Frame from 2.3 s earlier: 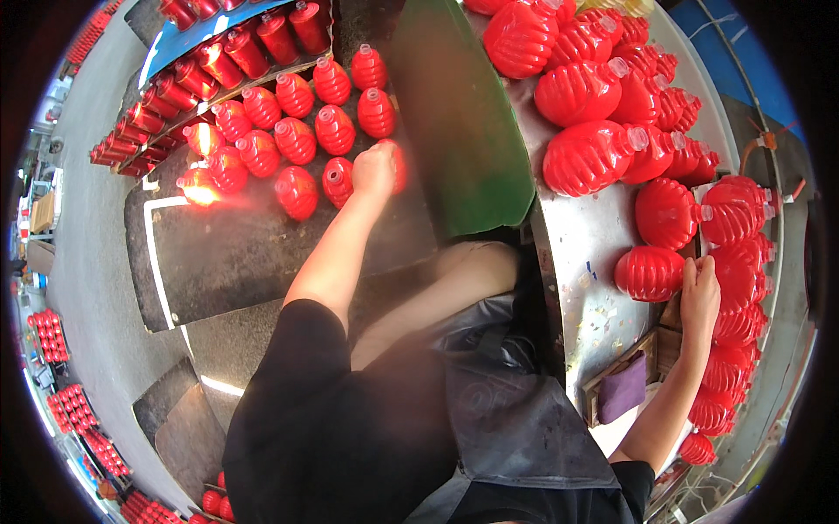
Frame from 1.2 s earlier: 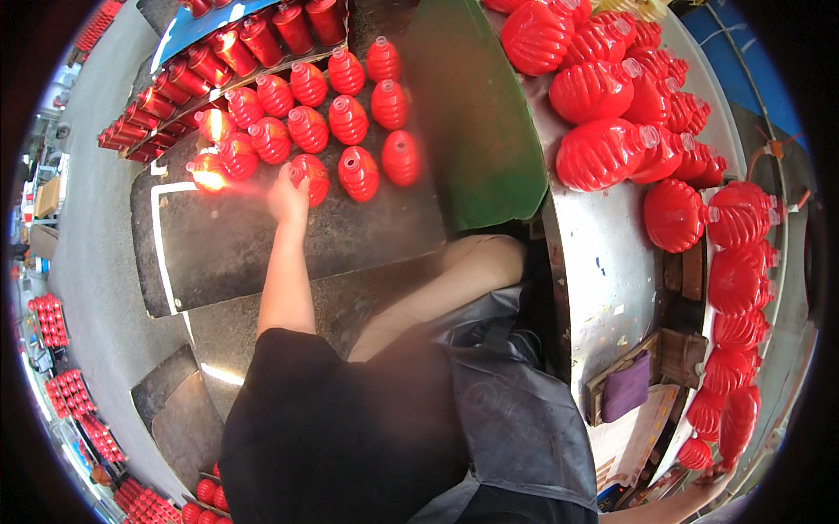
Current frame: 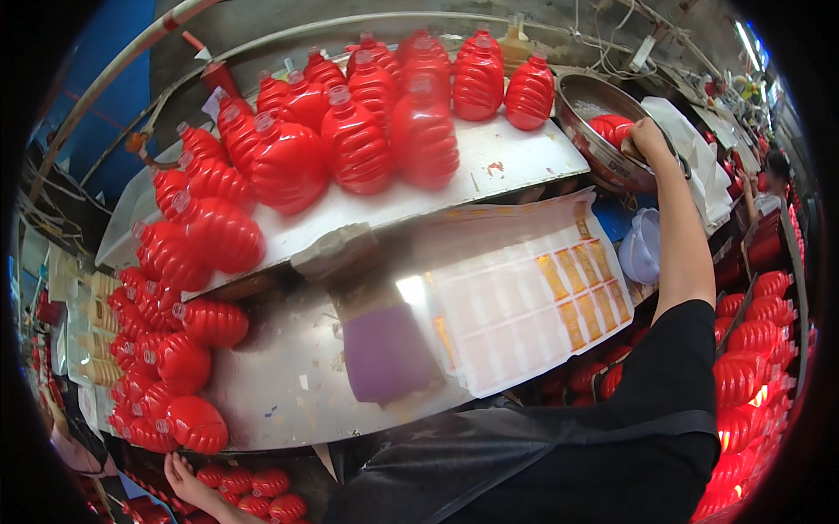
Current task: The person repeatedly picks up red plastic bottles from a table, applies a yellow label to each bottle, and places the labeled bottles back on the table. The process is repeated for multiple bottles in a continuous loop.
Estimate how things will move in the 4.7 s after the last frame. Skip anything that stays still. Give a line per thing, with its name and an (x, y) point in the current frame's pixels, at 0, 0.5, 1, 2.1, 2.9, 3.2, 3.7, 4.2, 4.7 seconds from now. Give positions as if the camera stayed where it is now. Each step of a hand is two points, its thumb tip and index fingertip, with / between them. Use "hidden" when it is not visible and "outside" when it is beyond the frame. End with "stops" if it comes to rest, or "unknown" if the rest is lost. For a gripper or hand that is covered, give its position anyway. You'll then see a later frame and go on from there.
red ribbed bottle: (611, 132) (608, 126) (628, 97) (366, 312) stops
yellow label: (551, 276) (551, 276) (551, 276) (515, 298) (482, 328) (367, 283) (372, 313) (378, 309) (374, 302)
flat brown scraper: hidden hidden (677, 142) hidden (535, 345) (421, 350) (431, 371) (430, 324) (449, 347)
left hand: (173, 458)/(169, 452) (193, 375)/(193, 363) (347, 343)/(343, 314) (349, 304)/(318, 276) (367, 325)/(319, 283) (357, 306)/(314, 269) (364, 305)/(321, 273) (389, 326)/(326, 288) (363, 318)/(330, 289)
right hand: (630, 129)/(633, 136) (628, 133)/(630, 140) (666, 84)/(667, 86) (528, 340)/(523, 321) (484, 313)/(485, 321) (400, 311)/(382, 304) (402, 340)/(378, 321) (383, 299)/(356, 273) (396, 323)/(381, 261)

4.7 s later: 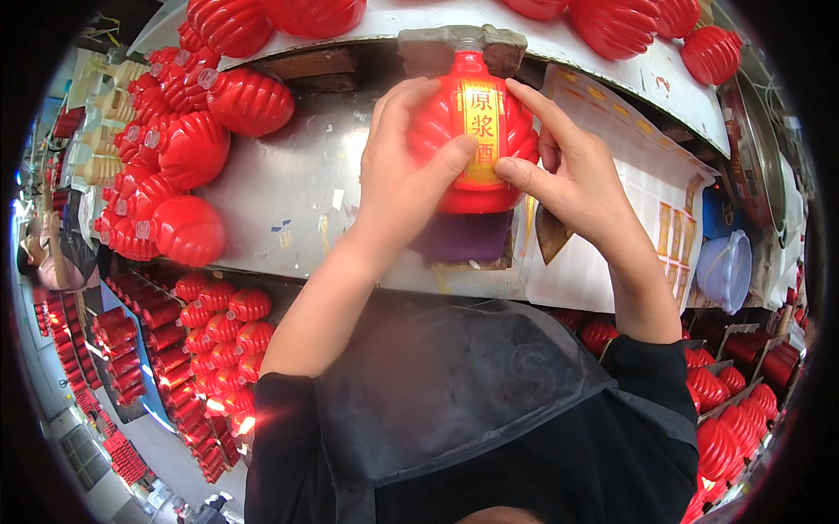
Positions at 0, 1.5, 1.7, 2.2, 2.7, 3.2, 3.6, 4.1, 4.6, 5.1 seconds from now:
red ribbed bottle: (472, 141) (469, 141) (468, 141) (472, 145) (476, 140) (476, 144) (483, 164) (484, 175) stops
yellow label: (481, 131) (480, 132) (479, 132) (480, 140) (481, 134) (477, 138) (490, 184) (490, 193) stops
flat brown scraper: (552, 231) (550, 190) (550, 190) (497, 125) (479, 231) (500, 53) (558, 219) (548, 227) (525, 176) (528, 108)
left hand: (467, 142)/(433, 90) (483, 155)/(429, 89) (482, 156)/(428, 90) (483, 162)/(429, 89) (441, 133)/(432, 87) (470, 114)/(444, 75) (493, 121)/(463, 99) (488, 143)/(461, 101) (449, 111)/(451, 89) (506, 128)/(461, 78)
right hand: (505, 167)/(514, 89) (489, 120)/(495, 68) (488, 125)/(495, 73) (507, 107)/(496, 76) (513, 229)/(506, 227) (510, 53)/(507, 23) (512, 131)/(506, 102) (504, 150)/(502, 118) (533, 159)/(541, 126) (549, 119)/(562, 94)

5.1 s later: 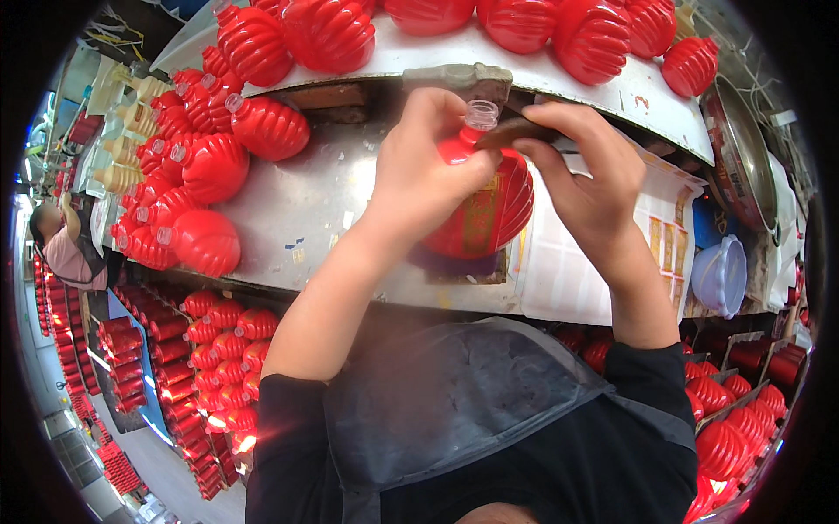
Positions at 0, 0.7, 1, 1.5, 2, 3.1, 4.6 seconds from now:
red ribbed bottle: (477, 191) (470, 178) (469, 183) (471, 186) (478, 189) (465, 174) (470, 162)
yellow label: (480, 212) (473, 180) (479, 199) (482, 201) (485, 215) (471, 172) (475, 159)
flat brown scraper: (511, 134) (492, 144) (483, 149) (472, 145) (509, 144) (500, 186) (500, 113)
left hand: (494, 153)/(456, 111) (429, 108)/(438, 98) (432, 110)/(441, 99) (436, 113)/(444, 105) (502, 186)/(444, 104) (439, 98)/(438, 94) (460, 176)/(425, 127)
right hand: (531, 143)/(538, 119) (489, 222)/(480, 209) (493, 146)/(489, 124) (484, 145)/(481, 120) (510, 139)/(508, 107) (511, 211)/(512, 214) (495, 114)/(502, 94)

